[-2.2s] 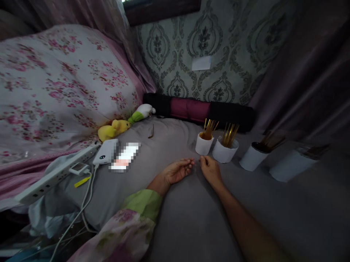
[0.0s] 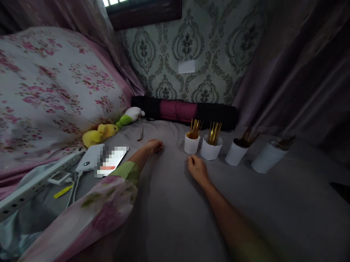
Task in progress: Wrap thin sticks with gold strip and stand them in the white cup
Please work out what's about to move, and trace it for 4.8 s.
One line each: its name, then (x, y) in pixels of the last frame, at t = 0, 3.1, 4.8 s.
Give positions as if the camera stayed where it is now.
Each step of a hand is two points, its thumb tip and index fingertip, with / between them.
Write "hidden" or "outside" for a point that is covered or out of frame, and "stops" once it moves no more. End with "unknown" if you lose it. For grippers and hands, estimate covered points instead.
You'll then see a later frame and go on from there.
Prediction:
left hand: (163, 141)/(164, 143) (140, 141)/(141, 141) (144, 138)/(143, 138)

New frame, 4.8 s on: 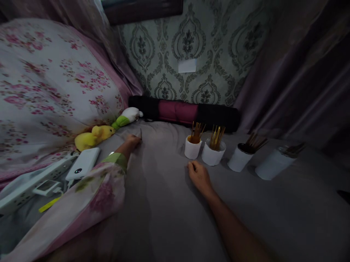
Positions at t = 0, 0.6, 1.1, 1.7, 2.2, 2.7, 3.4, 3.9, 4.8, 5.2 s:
thin gold-wrapped stick: (141, 135) (143, 135) (145, 136) (148, 139) (154, 140) (163, 143) (170, 143) (177, 140) (189, 151) (191, 159)
left hand: (141, 141)/(141, 141) (144, 135)/(145, 136) (147, 141)/(148, 139) (151, 147)/(151, 143) (160, 151)/(159, 147) (169, 156)/(169, 152) (175, 160)/(175, 155) (176, 161)/(178, 157) (177, 165)/(182, 160) (178, 168)/(184, 163)
right hand: (190, 163)/(188, 169) (190, 163)/(188, 168) (189, 163)/(188, 170) (189, 163)/(188, 169) (189, 163)/(187, 168) (190, 163)/(187, 167) (191, 162)/(187, 166) (191, 161)/(187, 164) (194, 160)/(188, 160) (193, 159)/(189, 158)

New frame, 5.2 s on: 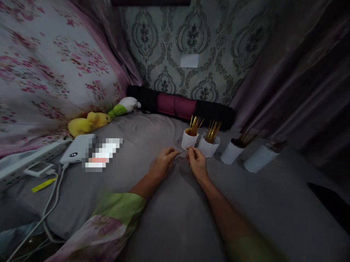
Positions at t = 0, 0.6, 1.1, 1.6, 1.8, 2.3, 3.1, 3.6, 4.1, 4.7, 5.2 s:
thin gold-wrapped stick: (189, 149) (190, 150) (191, 149) (194, 148) stops
left hand: (176, 157)/(181, 153) (176, 158)/(182, 154) (176, 156)/(180, 153) (175, 155)/(178, 150) (176, 155)/(178, 151) (176, 153)/(180, 155) (181, 160)/(185, 160) (182, 165)/(185, 161) stops
right hand: (190, 150)/(186, 149) (190, 149)/(186, 150) (191, 149)/(187, 151) (192, 149)/(188, 150) (193, 149)/(188, 150) (193, 149)/(188, 150) (193, 149)/(188, 152) (193, 150)/(188, 153) (194, 150)/(188, 153) (200, 146)/(193, 148) (206, 137)/(201, 141)

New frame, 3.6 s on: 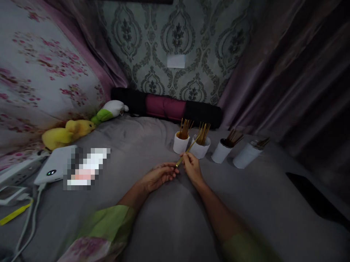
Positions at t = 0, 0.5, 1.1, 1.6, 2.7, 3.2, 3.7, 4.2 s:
thin gold-wrapped stick: (185, 153) (186, 153) (186, 153) (187, 153) (186, 151) (185, 150) (186, 147) (194, 135)
right hand: (185, 154)/(180, 157) (185, 154)/(180, 157) (191, 149)/(185, 152) (196, 141)/(192, 144) (199, 132)/(195, 136) (197, 131)/(194, 135) (199, 127)/(195, 132) (209, 116)/(205, 121)

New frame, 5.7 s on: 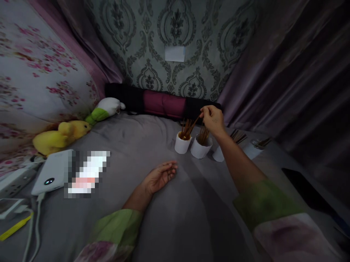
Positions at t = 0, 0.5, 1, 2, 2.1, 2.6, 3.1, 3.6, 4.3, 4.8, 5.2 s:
thin gold-wrapped stick: (193, 124) (190, 127) (187, 128) (187, 128) (187, 128) (187, 128) hidden hidden hidden hidden hidden
left hand: (172, 166)/(176, 162) (172, 166)/(175, 162) (172, 165)/(175, 162) (172, 166)/(175, 162) (172, 165)/(175, 162) (172, 165)/(175, 162) (172, 166)/(175, 162) (172, 167)/(176, 162) (174, 168)/(176, 164) (203, 173)/(204, 170) (222, 181)/(223, 178)
right hand: (205, 107)/(201, 111) (196, 113)/(192, 116) (193, 117)/(189, 121) (191, 119)/(188, 121) (191, 119)/(189, 121) (191, 119)/(189, 118) (198, 121)/(196, 119) (211, 132)/(206, 131) (248, 154)/(241, 153) (271, 153)/(264, 150) (270, 149)/(264, 146)

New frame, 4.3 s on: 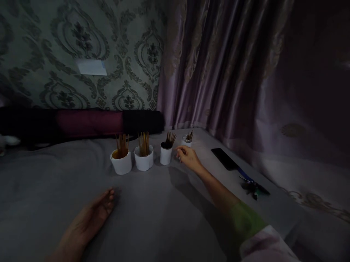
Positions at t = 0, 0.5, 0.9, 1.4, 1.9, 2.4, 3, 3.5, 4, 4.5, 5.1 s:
tall white cup with sticks: (186, 147) (186, 147) (186, 147) (185, 148) (185, 146) (183, 135) (181, 131) stops
left hand: (110, 196)/(111, 190) (145, 185)/(145, 181) (166, 183)/(166, 179) (164, 178)/(165, 175) (164, 178)/(165, 174) (165, 178)/(166, 174) (166, 177)/(167, 175) stops
right hand: (178, 150)/(175, 150) (193, 142)/(190, 142) (192, 139)/(189, 138) (188, 140)/(186, 143) (189, 136)/(189, 140) (186, 127)/(186, 131) (183, 122)/(183, 125) (182, 119)/(180, 124) (180, 117)/(178, 122) (179, 121)/(179, 121) (182, 123)/(181, 120)

